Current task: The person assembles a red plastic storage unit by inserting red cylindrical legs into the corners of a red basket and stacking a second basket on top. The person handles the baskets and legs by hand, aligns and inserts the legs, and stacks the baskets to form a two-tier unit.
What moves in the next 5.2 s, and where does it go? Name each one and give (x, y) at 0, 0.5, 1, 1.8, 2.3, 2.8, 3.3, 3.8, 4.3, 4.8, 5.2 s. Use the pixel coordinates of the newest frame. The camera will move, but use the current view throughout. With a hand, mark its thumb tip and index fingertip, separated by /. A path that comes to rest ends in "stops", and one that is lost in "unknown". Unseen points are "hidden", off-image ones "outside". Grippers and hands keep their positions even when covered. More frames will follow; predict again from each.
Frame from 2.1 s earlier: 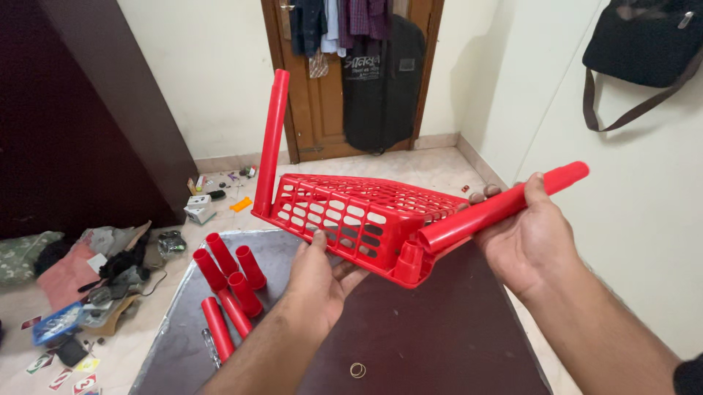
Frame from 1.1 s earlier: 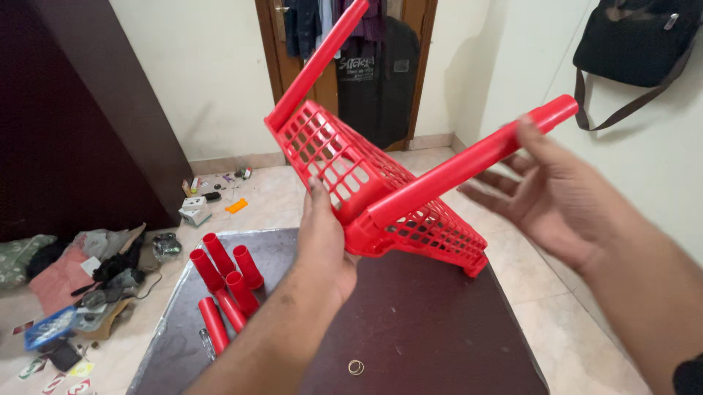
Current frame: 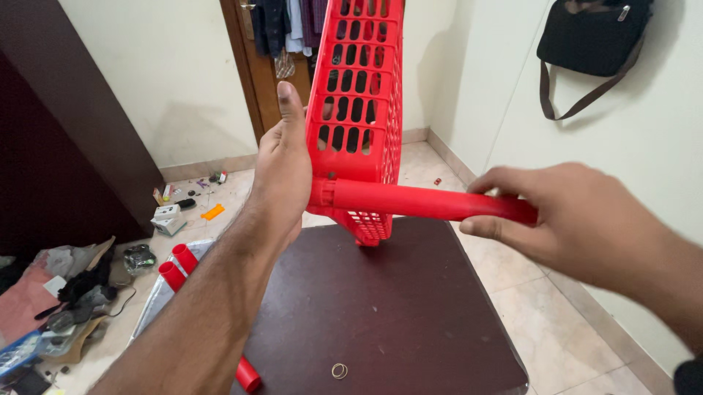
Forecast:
red perforated plastic basket: (360, 115) (367, 119) (375, 120) (390, 194) (391, 219) (436, 215) (404, 258) (382, 274) (369, 272) (362, 275) (359, 278)
long red plastic leg: (434, 204) (423, 217) (416, 235) (391, 93) (335, 65) (424, 19) (404, 80) (376, 110) (371, 111) (370, 104) (377, 108)
left hand: (283, 86)/(339, 110) (280, 99)/(337, 113) (283, 105)/(354, 117) (276, 116)/(322, 123) (222, 101)/(297, 123) (384, 262)/(412, 279) (327, 225)/(346, 265) (289, 223)/(331, 257) (264, 225)/(322, 253) (247, 233)/(308, 258) (240, 229)/(301, 260)
right hand: (474, 228)/(488, 204) (453, 231)/(466, 230) (438, 230)/(477, 270) (428, 252)/(441, 211) (401, 266)/(425, 228) (409, 165)/(442, 193) (400, 252)/(422, 227) (392, 358)/(397, 250) (385, 354)/(383, 243) (381, 359)/(380, 255) (402, 364)/(372, 262)

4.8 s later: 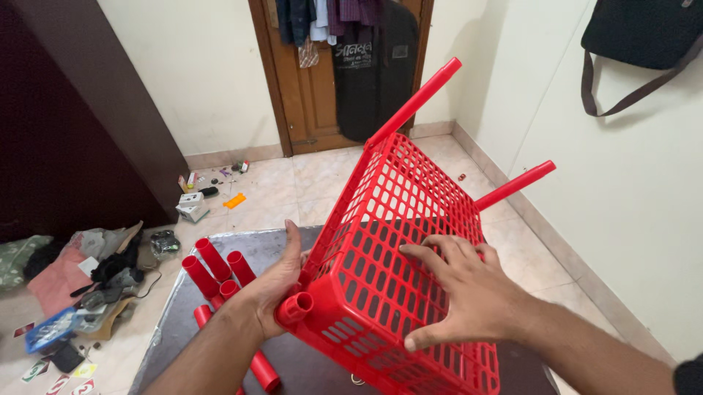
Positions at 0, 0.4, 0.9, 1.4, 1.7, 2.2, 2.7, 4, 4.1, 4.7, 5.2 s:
red perforated plastic basket: (398, 269) (395, 271) (392, 269) (393, 256) (409, 263) (440, 291) (446, 297) (434, 301) stops
long red plastic leg: (415, 102) (422, 106) (431, 101) (465, 100) (485, 113) (469, 156) (466, 162) (452, 171) stops
long red plastic leg: (204, 317) (204, 317) (204, 317) (204, 317) (204, 317) (204, 317) (204, 317) (162, 371) (132, 369) (298, 251) (345, 253)
left hand: (289, 222)/(343, 249) (282, 218)/(336, 251) (278, 216)/(333, 255) (237, 221)/(325, 241) (295, 288)/(327, 296) (344, 380)/(349, 385) outside (224, 381)/outside (212, 377)/outside (352, 323)/(342, 328) (307, 357)/(299, 354)
right hand: (413, 351)/(413, 251) (434, 358)/(406, 258) (444, 334)/(402, 254) (428, 307)/(403, 236) (425, 296)/(410, 231) (430, 320)/(404, 266) (430, 317)/(406, 258) (371, 326)/(380, 317) (356, 338)/(355, 326) (340, 287)/(337, 261) (367, 249)/(388, 234)

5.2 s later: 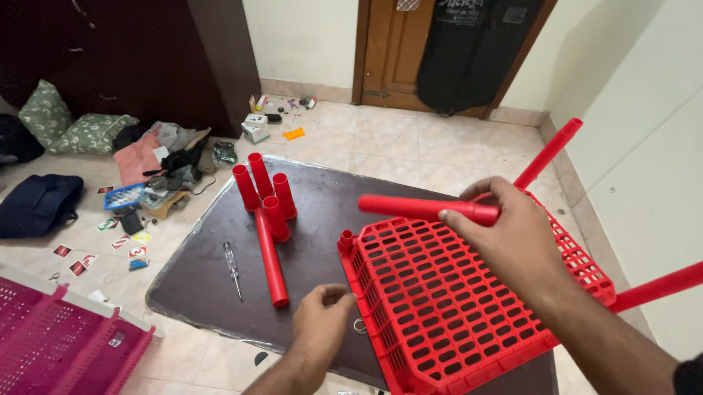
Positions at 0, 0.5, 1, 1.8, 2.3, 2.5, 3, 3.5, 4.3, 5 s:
red perforated plastic basket: (467, 291) (467, 291) (477, 282) (473, 268) (476, 264) (476, 264) (475, 265) (472, 267) (480, 262) (579, 241)
long red plastic leg: (548, 154) (548, 154) (548, 154) (548, 154) (548, 154) (548, 154) (548, 154) (548, 154) (574, 153) outside
long red plastic leg: (428, 210) (405, 209) (406, 205) (394, 193) (392, 190) (390, 189) (389, 190) (377, 188) (430, 188) outside
left hand: (350, 296)/(342, 290) (366, 286)/(352, 277) (383, 283)/(375, 258) (376, 259)/(369, 236) (374, 257)/(369, 234) (374, 260)/(369, 238) (374, 257)/(366, 240) (375, 259)/(366, 239) (370, 231)/(397, 249) (565, 97)/(524, 111)
right hand: (443, 215)/(468, 205) (414, 201)/(433, 180) (419, 197)/(437, 176) (404, 193)/(421, 172) (405, 192)/(419, 173) (400, 191)/(415, 173) (399, 192)/(414, 175) (383, 191)/(403, 176) (439, 182)/(457, 178) outside

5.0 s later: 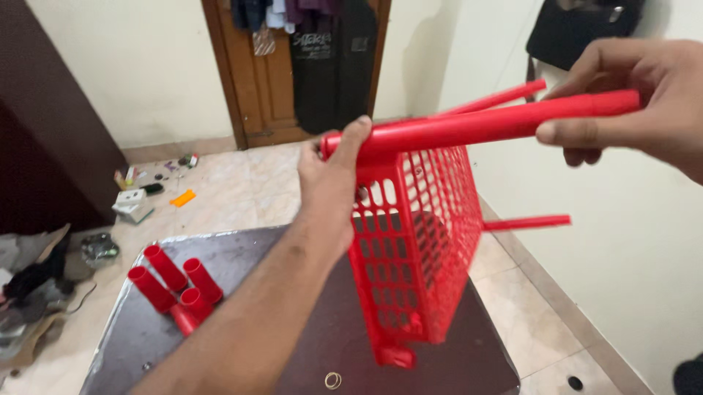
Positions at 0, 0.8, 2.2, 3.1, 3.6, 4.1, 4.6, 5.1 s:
red perforated plastic basket: (412, 236) (350, 195) (359, 227) (366, 282) (372, 291) (379, 300) (383, 305) (370, 309)
long red plastic leg: (492, 100) (473, 102) (486, 113) (419, 131) (417, 148) (417, 159) (398, 164) (398, 164)
long red plastic leg: (489, 123) (418, 205) (402, 189) (252, 204) (257, 235) (254, 264) (236, 266) (236, 266)
long red plastic leg: (185, 320) (185, 320) (185, 320) (185, 320) (185, 320) (185, 320) (185, 320) (177, 374)
left hand: (360, 125)/(343, 140) (286, 104)/(317, 119) (258, 105)/(274, 141) (210, 250)/(248, 247) (215, 279)/(263, 274) (231, 297)/(259, 296) (207, 349)/(195, 359) (215, 386)/outside
right hand: (538, 134)/(552, 114) (451, 240)/(465, 225) (486, 113)/(402, 190) (401, 392)/(362, 276) (401, 390)/(360, 298) (375, 367)/(356, 312) (363, 352)/(349, 305) (349, 329)/(350, 292)

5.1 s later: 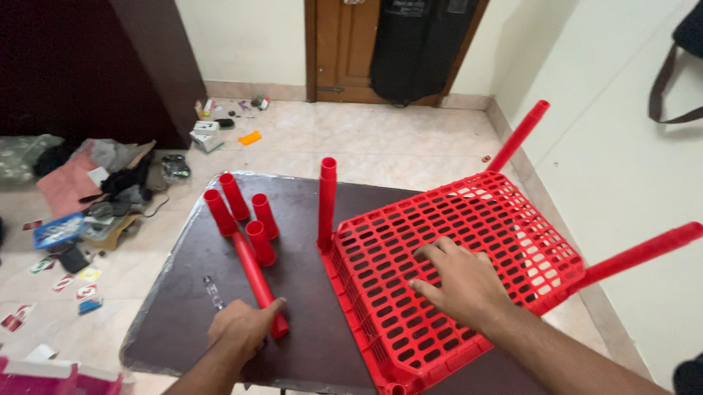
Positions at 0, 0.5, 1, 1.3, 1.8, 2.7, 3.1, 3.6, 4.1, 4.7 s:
red perforated plastic basket: (450, 274) (450, 274) (450, 274) (449, 260) (450, 261) (458, 200) (480, 178) (490, 172) (488, 174) (523, 166)
long red plastic leg: (518, 137) (518, 137) (518, 137) (518, 137) (518, 137) (576, 136) (568, 148) hidden hidden hidden
long red plastic leg: (326, 204) (326, 204) (326, 204) (326, 204) (326, 204) (413, 42) (456, 6) outside (496, 3) outside
long red plastic leg: (259, 283) (248, 276) (388, 271) (448, 269) (504, 322) (504, 199) (661, 141) (660, 145) (648, 161) (658, 160)
left hand: (280, 303)/(258, 333) (278, 303)/(263, 317) (378, 339)/(359, 300) (385, 336)/(360, 301) (388, 335)/(355, 304) (357, 195)/(396, 204) (388, 153)/(427, 169) (413, 141)/(450, 161) (411, 155)/(452, 169) (437, 134)/(471, 156)
right hand: (414, 287)/(419, 254) (393, 270)/(396, 261) (385, 263)/(383, 257) (439, 290)/(450, 272) (457, 375)/(427, 292) (464, 232)/(472, 162) outside outside outside/(675, 123) (639, 197)/(664, 124)

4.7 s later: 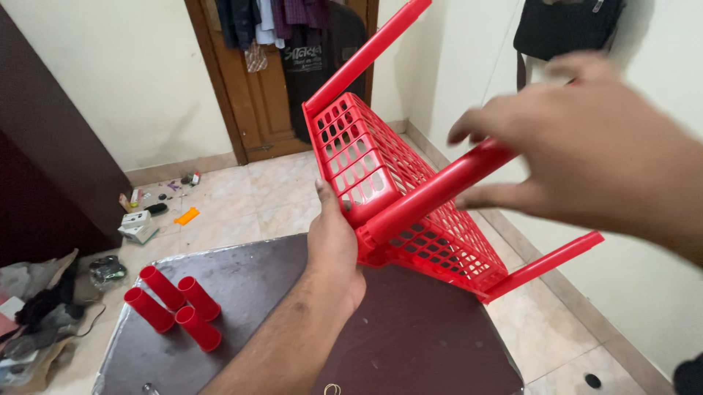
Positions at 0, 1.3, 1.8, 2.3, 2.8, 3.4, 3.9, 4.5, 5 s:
red perforated plastic basket: (395, 192) (399, 184) (397, 182) (370, 234) (365, 274) (367, 281) (337, 294) (337, 294) hidden
long red plastic leg: hidden hidden hidden (455, 163) (444, 167) (430, 166) (397, 200) hidden hidden
long red plastic leg: (367, 55) (394, 45) (395, 43) (295, 103) (249, 175) (233, 209) (199, 222) hidden hidden
long red plastic leg: (461, 176) (498, 197) (501, 190) (360, 231) (280, 313) (253, 352) (236, 354) hidden hidden
left hand: (318, 180)/(359, 190) (330, 202)/(364, 193) (335, 196)/(365, 191) (253, 247)/(300, 231) (233, 316)/(279, 320) (218, 348)/(248, 356) outside outside unknown
right hand: (474, 202)/(476, 140) (436, 237)/(508, 228) (433, 271)/(466, 205) (471, 175)/(487, 126) (383, 353)/(376, 286) (369, 342)/(356, 294) (318, 231)/(317, 213) outside unknown

